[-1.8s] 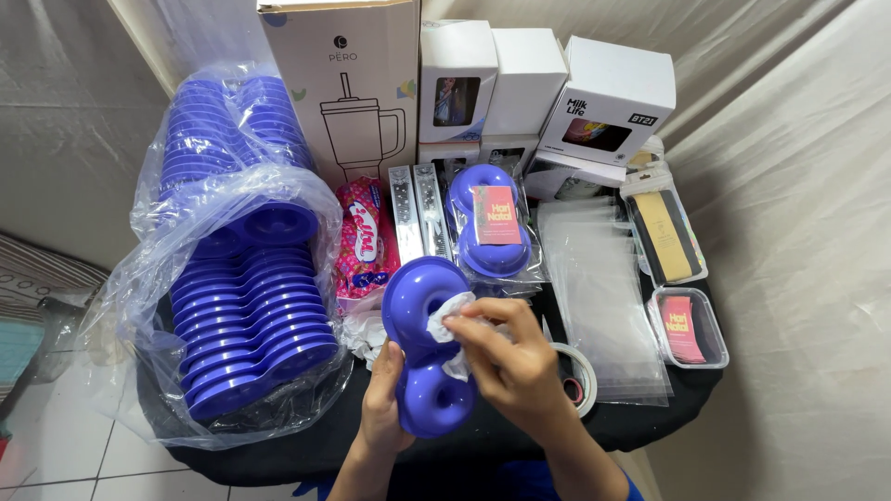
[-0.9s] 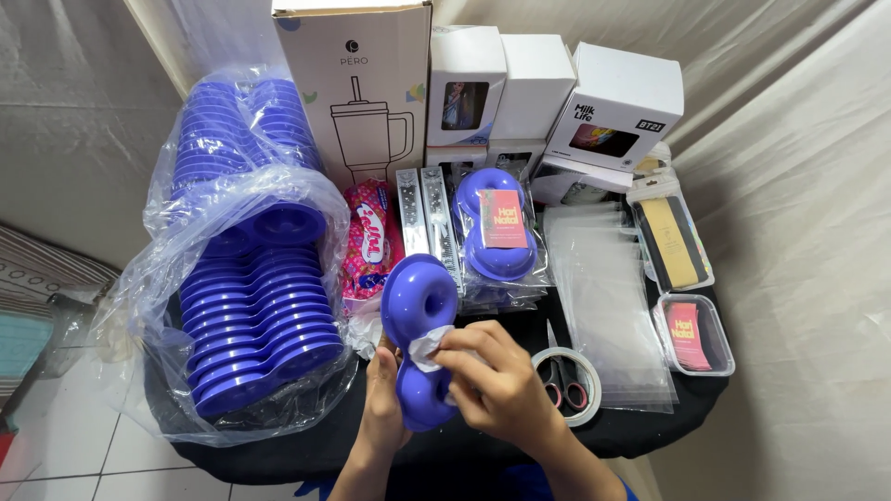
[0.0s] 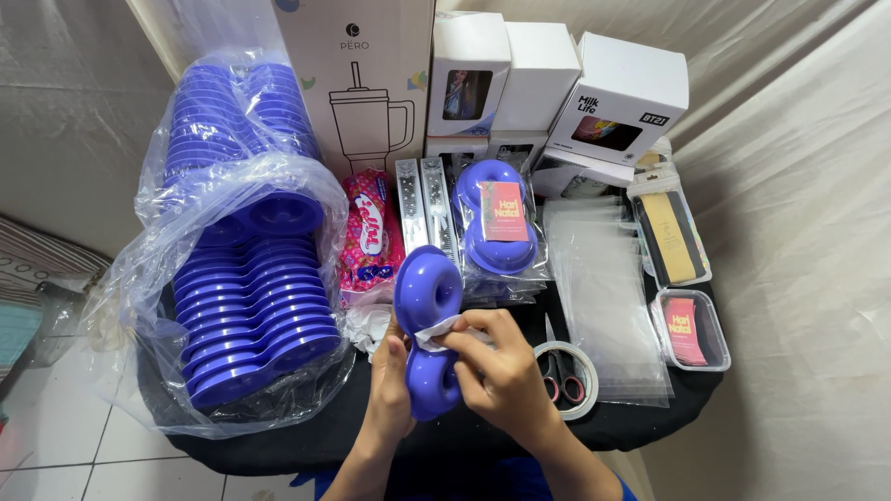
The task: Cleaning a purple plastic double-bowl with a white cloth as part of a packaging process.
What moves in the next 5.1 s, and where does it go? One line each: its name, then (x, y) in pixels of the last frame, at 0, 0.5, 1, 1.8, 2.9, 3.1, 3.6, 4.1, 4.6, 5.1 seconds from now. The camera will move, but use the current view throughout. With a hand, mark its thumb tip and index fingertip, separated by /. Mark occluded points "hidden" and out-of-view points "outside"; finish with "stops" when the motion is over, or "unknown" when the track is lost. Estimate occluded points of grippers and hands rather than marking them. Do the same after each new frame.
purple plastic double-bowl: (429, 335) (401, 296) (384, 291) (405, 303) (432, 325) (432, 325) (434, 330) (442, 341) (448, 350) (448, 352)
white wiping cloth: (440, 333) (470, 311) (476, 323) (452, 324) (461, 323) (482, 308) (466, 322) (528, 287) (489, 298) (482, 261)
left hand: (394, 336)/(427, 296) (354, 292)/(428, 279) (340, 305)/(392, 265) (375, 327)/(415, 285) (388, 322)/(423, 303) (386, 320)/(421, 303) (389, 320)/(432, 303) (397, 321)/(462, 318) (407, 330)/(459, 320) (409, 331)/(455, 316)
right hand: (464, 350)/(441, 337) (485, 329)/(472, 318) (501, 338)/(474, 326) (438, 359)/(448, 332) (484, 326)/(462, 330) (498, 309)/(482, 314) (489, 317)/(469, 329) (545, 290)/(530, 285) (508, 306)/(470, 305) (509, 284)/(479, 268)

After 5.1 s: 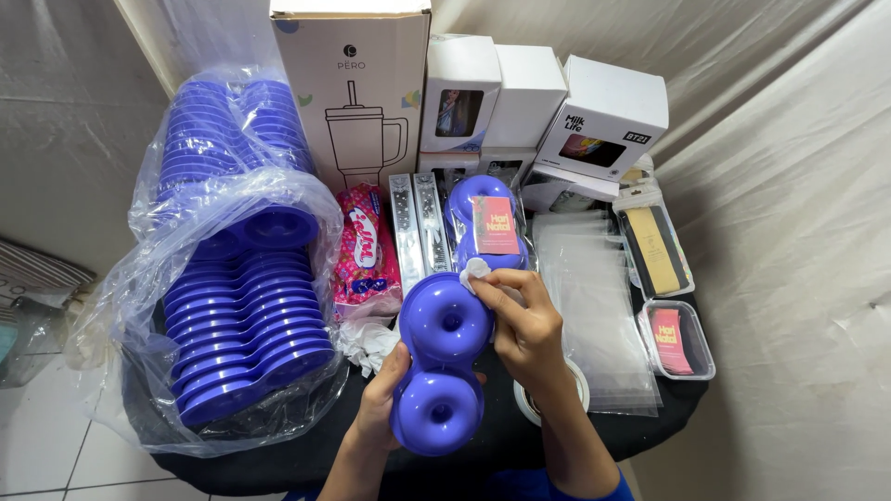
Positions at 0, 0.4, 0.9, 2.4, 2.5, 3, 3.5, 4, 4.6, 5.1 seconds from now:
purple plastic double-bowl: (443, 365) (442, 361) (444, 359) (445, 349) (441, 348) (436, 342) (410, 325) (393, 329) (375, 326) (384, 327)
white wiping cloth: (476, 274) (475, 336) (457, 296) (447, 316) (430, 321) (446, 335) (433, 333) (420, 364) (425, 404) (457, 362)
left hand: (404, 344)/(448, 329) (405, 337)/(447, 328) (415, 343)/(445, 322) (398, 336)/(449, 311) (401, 336)/(447, 317) (399, 333)/(433, 311) (395, 362)/(421, 325) (386, 384)/(402, 317) (327, 351)/(396, 305) (335, 342)/(407, 306)
right hand: (502, 297)/(474, 281) (482, 336)/(462, 351) (463, 312)/(445, 297) (473, 327)/(444, 321) (447, 337)/(422, 327) (469, 342)/(444, 343) (447, 352)/(431, 340) (423, 387)/(416, 383) (441, 410)/(425, 412) (473, 390)/(457, 382)

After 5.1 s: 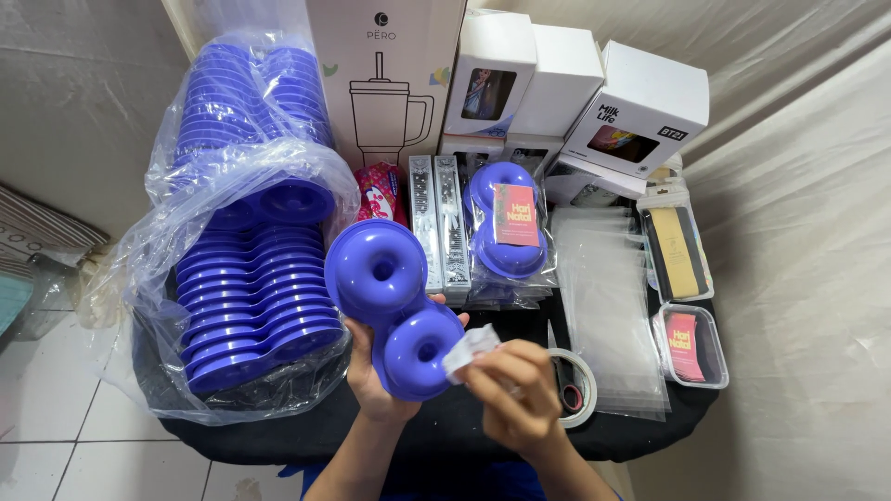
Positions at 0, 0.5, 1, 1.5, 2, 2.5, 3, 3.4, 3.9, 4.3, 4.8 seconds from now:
purple plastic double-bowl: (397, 309) (395, 310) (417, 313) (418, 312) (400, 297) (409, 300) (398, 299) (394, 306) (399, 302) (391, 303) (374, 307)
white wiping cloth: (471, 351) (453, 326) (481, 325) (456, 314) (462, 360) (456, 312) (489, 336) (459, 345) (546, 333) (448, 321) (454, 358)
left hand: (347, 321)/(421, 290) (344, 323)/(422, 295) (371, 314)/(439, 295) (372, 313)/(412, 283) (362, 312)/(413, 273) (379, 307)/(405, 275) (362, 308)/(385, 272) (365, 333)/(388, 289) (359, 314)/(387, 274) (358, 325)/(382, 282) (336, 339)/(372, 290)
right hand: (485, 380)/(469, 370) (469, 349)/(447, 337) (504, 343)/(481, 334) (477, 333)/(452, 324) (466, 365)/(465, 342) (449, 349)/(446, 320) (504, 345)/(494, 346) (432, 377)/(428, 357) (566, 334)/(567, 325) (423, 398)/(449, 329) (438, 391)/(466, 369)

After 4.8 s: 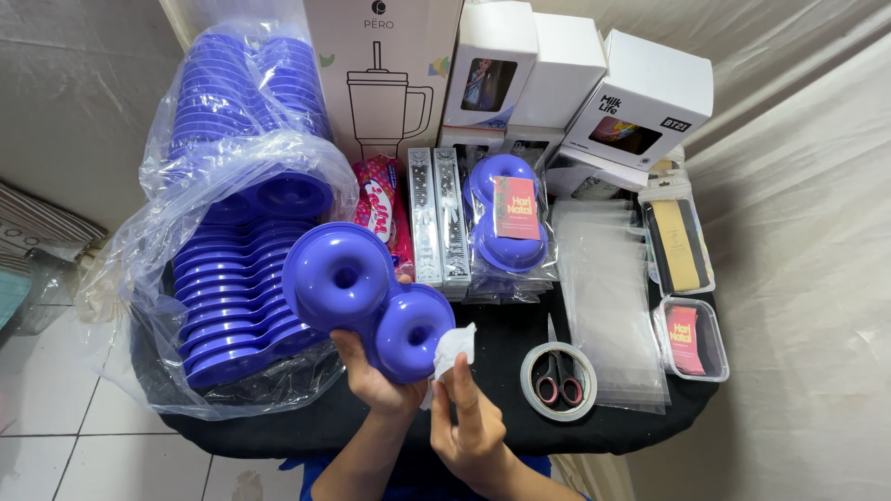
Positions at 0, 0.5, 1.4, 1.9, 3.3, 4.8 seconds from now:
purple plastic double-bowl: (372, 301) (396, 309) (409, 316) (419, 318) (414, 294) (451, 335)
white wiping cloth: (452, 352) (454, 319) (459, 304) (465, 317) (445, 324) (443, 274)
left hand: (333, 333)/(370, 284) (356, 335)/(412, 284) (368, 332)/(409, 287) (391, 336)/(413, 308) (396, 334)/(422, 306) (437, 332)/(449, 283)
right hand: (437, 385)/(465, 363) (459, 356)/(490, 324) (469, 331)/(480, 298) (447, 343)/(462, 320) (424, 355)/(427, 339) (462, 306)/(455, 278)

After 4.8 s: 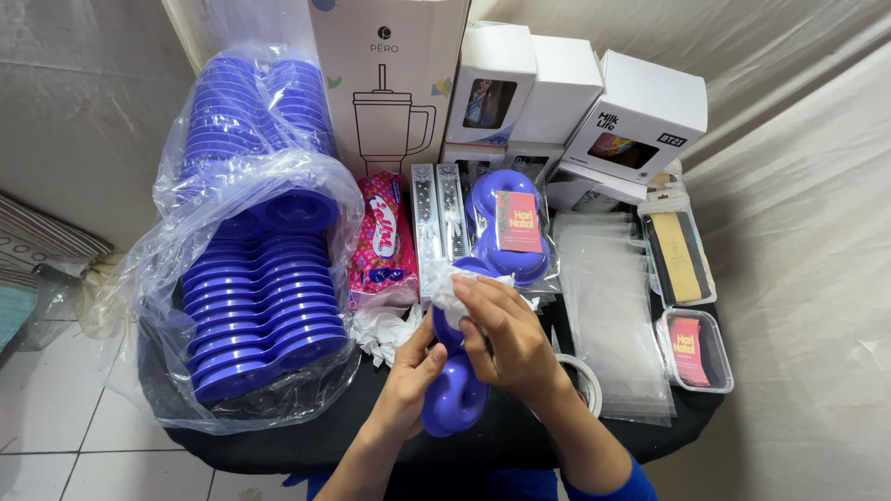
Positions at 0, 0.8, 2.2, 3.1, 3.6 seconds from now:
white wiping cloth: (448, 288) (467, 325) (520, 339) (509, 332) (478, 349)
left hand: (443, 346)/(454, 296) (420, 334)/(442, 287) (434, 344)/(447, 303) (406, 327)/(431, 306) (412, 325)/(438, 298)
right hand: (468, 319)/(460, 292) (475, 365)/(465, 359) (515, 299)/(520, 260) (528, 313)/(532, 310) (496, 358)/(525, 332)

